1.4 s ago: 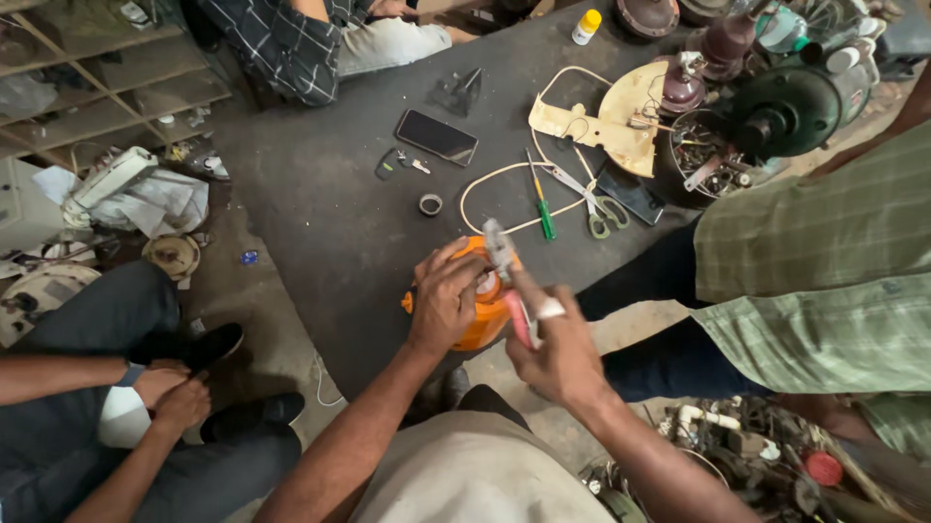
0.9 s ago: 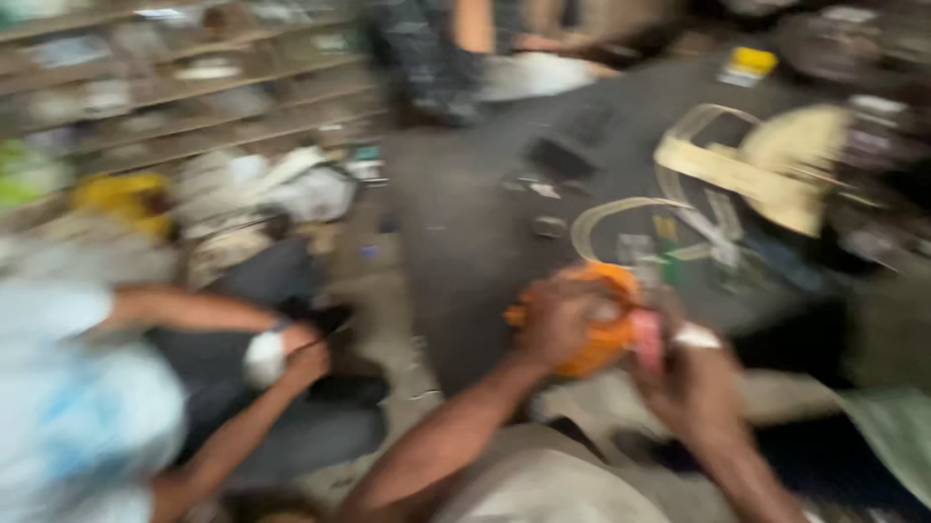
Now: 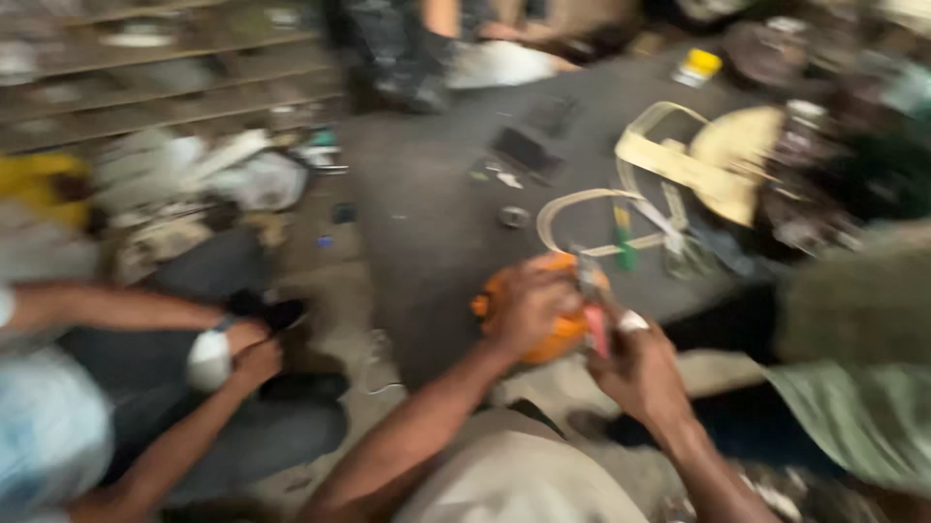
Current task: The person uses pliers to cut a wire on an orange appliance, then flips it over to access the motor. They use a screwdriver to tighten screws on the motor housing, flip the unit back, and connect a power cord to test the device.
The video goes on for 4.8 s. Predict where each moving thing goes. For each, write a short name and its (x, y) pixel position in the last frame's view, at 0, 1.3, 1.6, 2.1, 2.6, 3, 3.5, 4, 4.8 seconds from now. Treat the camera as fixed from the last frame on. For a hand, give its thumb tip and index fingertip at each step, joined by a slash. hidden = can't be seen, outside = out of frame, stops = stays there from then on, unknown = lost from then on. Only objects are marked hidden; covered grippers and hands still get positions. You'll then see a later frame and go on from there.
orange mixer grinder base: (538, 308) (561, 309) (561, 307) (586, 307) (597, 299) (555, 306) (559, 306) (559, 305) (567, 305)
red-handled pliers: (594, 302) (584, 305) (604, 290) (596, 250) stops
left hand: (573, 298)/(574, 286) (555, 294)/(569, 281) (549, 294)/(559, 282) (575, 280)/(571, 268) (592, 312)/(575, 268) (569, 352)/(542, 284) (575, 353)/(550, 308) (568, 351)/(552, 321) (584, 357)/(564, 302)
right hand: (596, 345)/(601, 309) (581, 361)/(594, 293) (596, 344)/(621, 288) (608, 274)/(599, 255) (759, 243)/(756, 239) (627, 296)/(622, 292) (607, 302)/(598, 284) (576, 316)/(561, 285) (590, 359)/(597, 336)

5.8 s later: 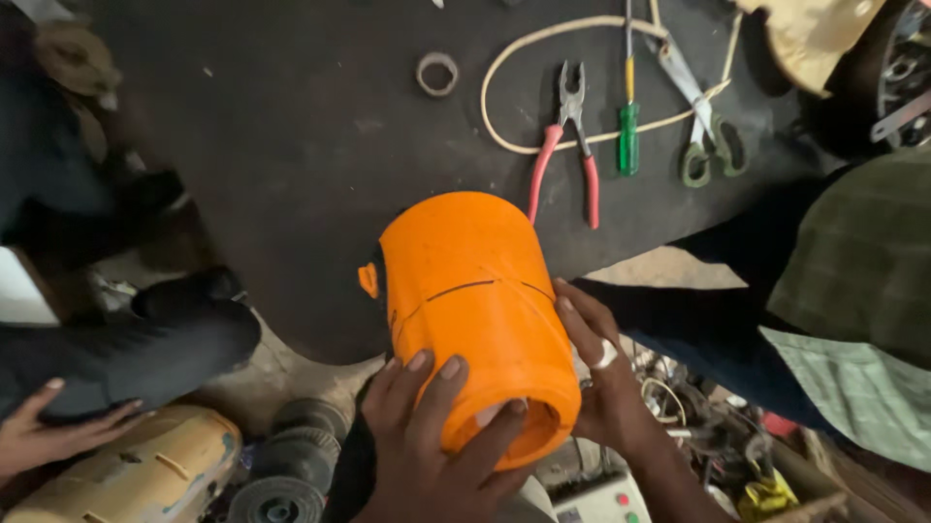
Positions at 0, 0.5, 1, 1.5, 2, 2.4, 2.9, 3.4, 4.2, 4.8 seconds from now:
orange mixer grinder base: (477, 323) (472, 270) (486, 264) (483, 255) (466, 258) (469, 260) (466, 285) stops
dark blue smartphone: (909, 115) (909, 115) (909, 115) (909, 115) outside outside (638, 338) outside (300, 299) (310, 282)
left hand: (544, 442)/(518, 401) (529, 382)/(486, 306) (518, 320)/(498, 239) (515, 329)/(485, 245) (507, 366)/(481, 286) (516, 362)/(488, 283) (402, 329)/(395, 178) (242, 455)/(302, 340) (328, 278)/(293, 259) (357, 285)/(273, 235)
right hand: (514, 401)/(556, 300) (521, 330)/(557, 238) (551, 315)/(564, 276) (587, 64)/(608, 41) outside outside (582, 366)/(615, 200) (433, 493)/(410, 378) (569, 406)/(579, 375) (578, 413)/(585, 388)

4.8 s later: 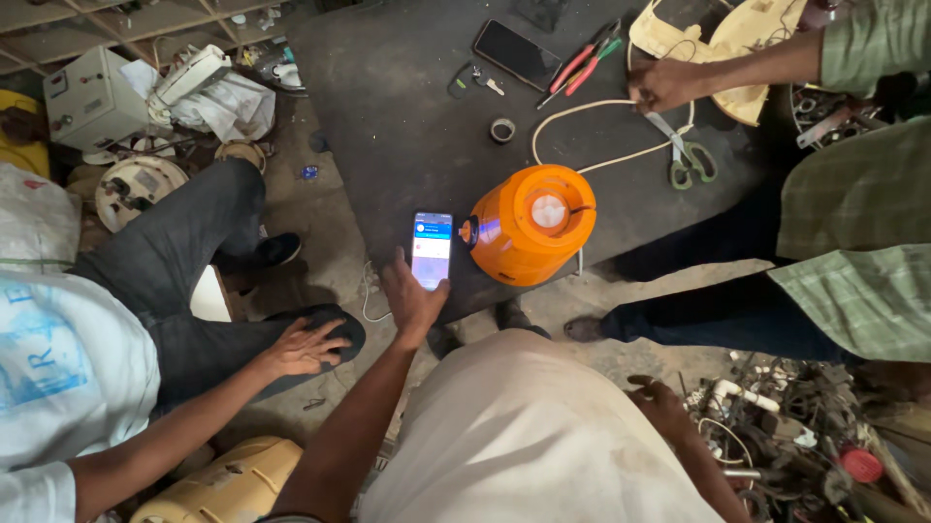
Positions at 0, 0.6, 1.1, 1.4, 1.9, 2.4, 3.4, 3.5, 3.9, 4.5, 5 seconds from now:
dark blue smartphone: (431, 251) (429, 254) (429, 252) (430, 244) (429, 242) (426, 240) (431, 189) stops
left hand: (446, 278)/(395, 241) (438, 284)/(404, 264) (442, 286)/(399, 262) (450, 262)/(408, 236) (452, 258)/(404, 234) (449, 260)/(398, 241) (443, 326)/(422, 316) (446, 334)/(429, 320) (463, 281)/(444, 265) (516, 282)/(478, 234) (469, 229)/(474, 235)
right hand: (622, 387)/(625, 372) (635, 387)/(640, 375) (618, 400)/(619, 385) (634, 377)/(638, 363) (622, 329)/(627, 315) (625, 314)/(630, 301) (559, 262)/(567, 244) (556, 256)/(567, 235) (515, 248)/(569, 172) (561, 261)/(593, 167) (571, 265)/(574, 166)

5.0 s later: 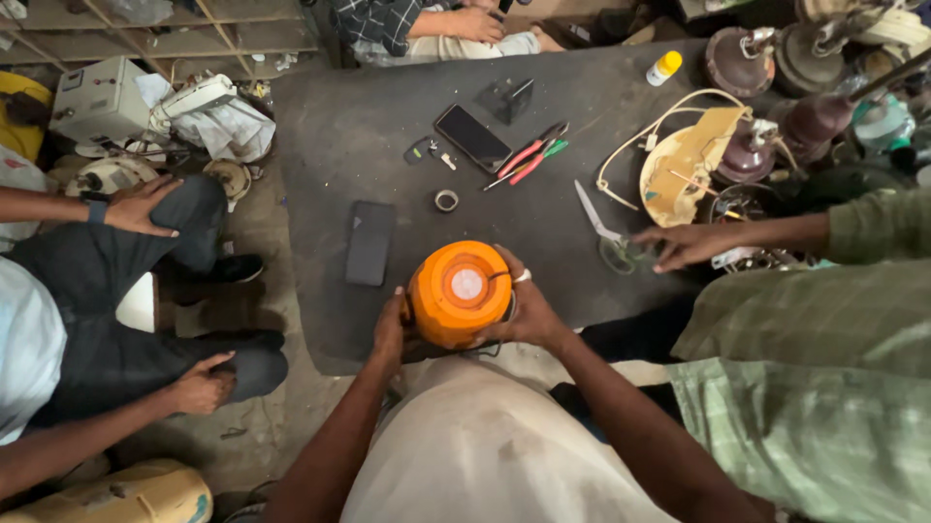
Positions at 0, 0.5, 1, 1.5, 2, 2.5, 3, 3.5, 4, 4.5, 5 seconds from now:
orange mixer grinder base: (461, 293) (481, 277) (462, 337) (479, 303) (464, 289) (462, 304) (462, 302) (454, 303) (464, 292) stops
green-handled screwdriver: (528, 163) (528, 163) (528, 163) (528, 163) (528, 163) (528, 163) (528, 163) (528, 163) (528, 163) (527, 167) (523, 205)
left hand: (398, 287)/(408, 293) (422, 314)/(401, 325) (413, 278)/(396, 300) (412, 259)/(426, 244) (415, 241)/(433, 225) (399, 302)/(405, 264) (404, 289)/(403, 260) (406, 285)/(400, 254) (433, 277)/(398, 254) (430, 273)/(399, 246) (433, 267)/(408, 240)
right hand: (477, 341)/(497, 248) (545, 237)/(505, 238) (502, 302)/(466, 318) (514, 324)/(485, 325) (521, 324)/(498, 325) (513, 332)/(505, 299) (510, 327)/(503, 298) (527, 310)/(510, 302) (538, 185)/(551, 153) (549, 180)/(558, 139) (546, 228)/(555, 211)

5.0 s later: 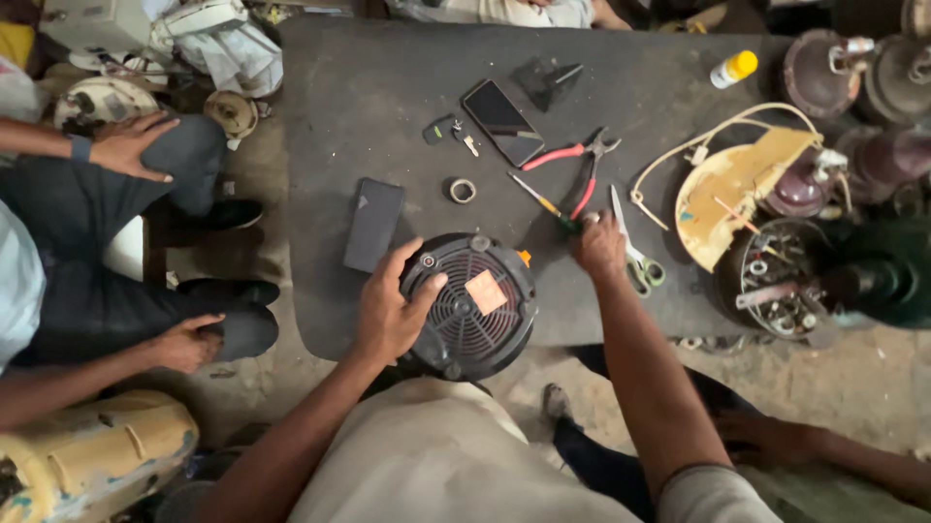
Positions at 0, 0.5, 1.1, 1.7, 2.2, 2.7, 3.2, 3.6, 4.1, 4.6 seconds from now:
orange mixer grinder base: (468, 305) (465, 328) (480, 332) (482, 322) (479, 310) (470, 324) stops
green-handled screwdriver: (547, 205) (645, 379) (628, 370) (598, 333) (574, 305) (567, 317) (573, 318) stops
left hand: (440, 277)/(416, 240) (449, 289)/(429, 244) (446, 293)/(427, 249) (426, 277)/(418, 250) (436, 261)/(423, 236) (539, 329)/(547, 300) (555, 319)/(550, 287) (563, 314)/(568, 281) (558, 293)/(561, 283) (561, 313)/(566, 277)
right hand: (567, 231)/(580, 215) (651, 394)/(710, 380) (606, 370)/(650, 332) (567, 356)/(560, 334) (584, 283)/(582, 284) (582, 318)/(582, 305) (565, 319)/(575, 287) (567, 304)/(577, 265) (577, 335)/(595, 285) (574, 314)/(598, 287)

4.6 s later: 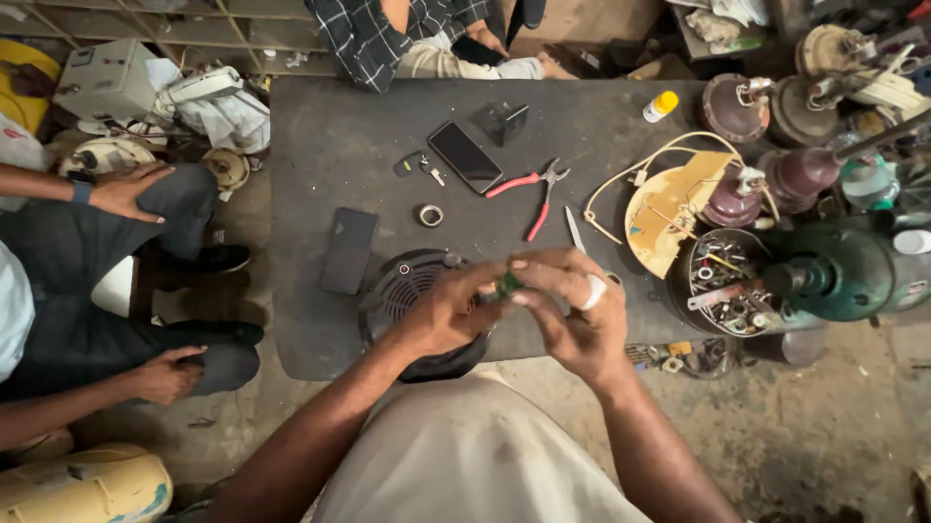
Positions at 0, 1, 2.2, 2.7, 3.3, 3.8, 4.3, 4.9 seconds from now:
green-handled screwdriver: (500, 288) (523, 242) (496, 232) (478, 237) (465, 239) (475, 236) (471, 242) (475, 244)
left hand: (507, 309)/(510, 278) (418, 308)/(385, 270) (411, 301)/(384, 266) (409, 302)/(386, 268) (414, 293)/(386, 256) (468, 254)/(476, 246) (468, 255)/(474, 247) (484, 265)/(479, 241)
right hand: (506, 296)/(518, 266) (523, 246)/(570, 205) (529, 211)/(522, 205) (491, 229)/(492, 202) (480, 233)/(484, 217) (506, 284)/(504, 268) (506, 307)/(505, 294) (471, 230)/(469, 199)

